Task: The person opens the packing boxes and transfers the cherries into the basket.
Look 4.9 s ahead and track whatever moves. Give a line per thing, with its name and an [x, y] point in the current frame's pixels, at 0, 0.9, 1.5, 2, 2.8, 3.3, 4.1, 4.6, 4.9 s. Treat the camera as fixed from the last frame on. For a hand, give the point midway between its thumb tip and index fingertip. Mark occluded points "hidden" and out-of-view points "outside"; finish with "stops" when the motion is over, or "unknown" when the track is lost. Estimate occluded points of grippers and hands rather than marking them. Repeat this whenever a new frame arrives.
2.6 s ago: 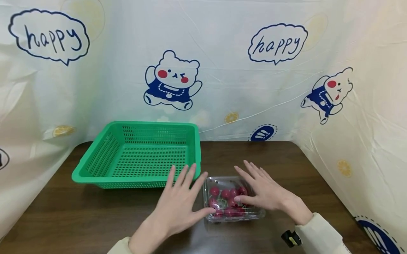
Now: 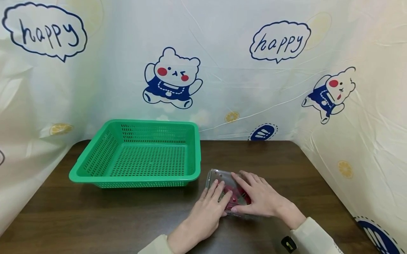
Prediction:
left hand: [223, 203] [231, 200] [230, 199] [232, 198] [230, 202] [225, 202] [212, 200] stops
right hand: [226, 191] [227, 187] [223, 188] [225, 187] [226, 196] [225, 198] stops

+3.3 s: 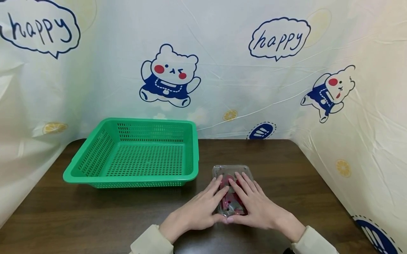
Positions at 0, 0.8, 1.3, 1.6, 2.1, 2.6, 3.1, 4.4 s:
left hand: [223, 203] [210, 201] [210, 202] [210, 201] [211, 201] [212, 209] stops

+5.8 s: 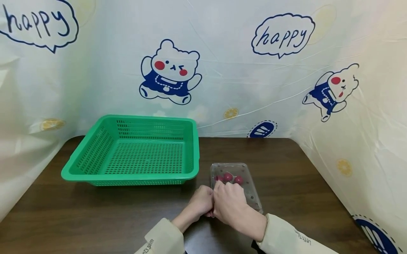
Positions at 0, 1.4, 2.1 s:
right hand: [212, 200] [234, 185] [261, 178]

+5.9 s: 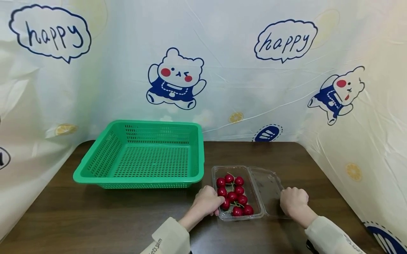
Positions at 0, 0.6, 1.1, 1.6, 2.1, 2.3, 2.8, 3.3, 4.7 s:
left hand: [213, 204] [213, 204] [213, 204] [213, 203] [213, 203] [213, 203] [214, 203] [213, 202] [220, 187]
right hand: [282, 202] [282, 188] [271, 186] [258, 188] [249, 193] stops

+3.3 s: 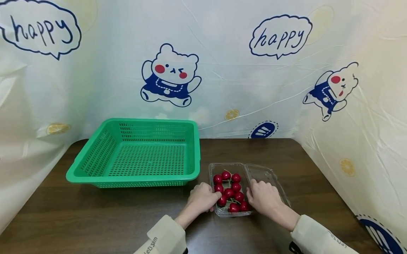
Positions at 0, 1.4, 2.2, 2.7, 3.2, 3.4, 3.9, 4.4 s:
left hand: [209, 199] [216, 185] [220, 175] [220, 179] [219, 183] [220, 184] [223, 184] [223, 186]

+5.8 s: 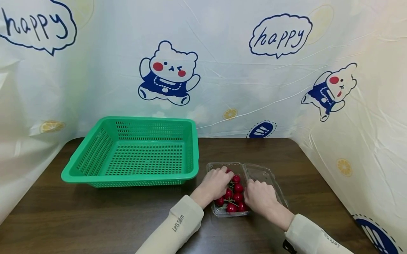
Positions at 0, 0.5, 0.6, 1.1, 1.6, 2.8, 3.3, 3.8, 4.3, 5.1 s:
red cherry: hidden hidden hidden hidden hidden hidden [162, 145] [148, 143] hidden hidden
left hand: [223, 182] [223, 179] [223, 178] [224, 170] [218, 163] [177, 141] [156, 144] [144, 143] [140, 147] [143, 158]

